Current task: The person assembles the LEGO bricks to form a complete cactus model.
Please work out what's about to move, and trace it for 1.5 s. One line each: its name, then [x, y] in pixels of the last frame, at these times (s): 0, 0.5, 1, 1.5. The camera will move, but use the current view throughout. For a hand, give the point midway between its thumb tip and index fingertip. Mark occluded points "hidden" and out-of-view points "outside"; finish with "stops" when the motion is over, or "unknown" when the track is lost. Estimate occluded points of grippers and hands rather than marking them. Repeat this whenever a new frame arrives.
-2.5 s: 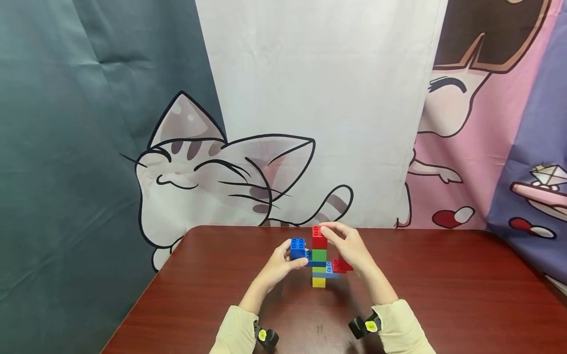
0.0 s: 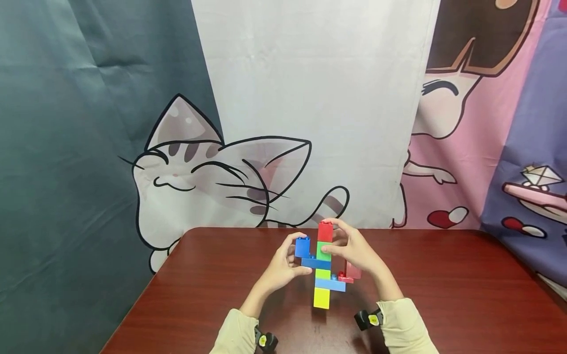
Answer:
right hand: [322, 237] [322, 236] [326, 231] [337, 242]

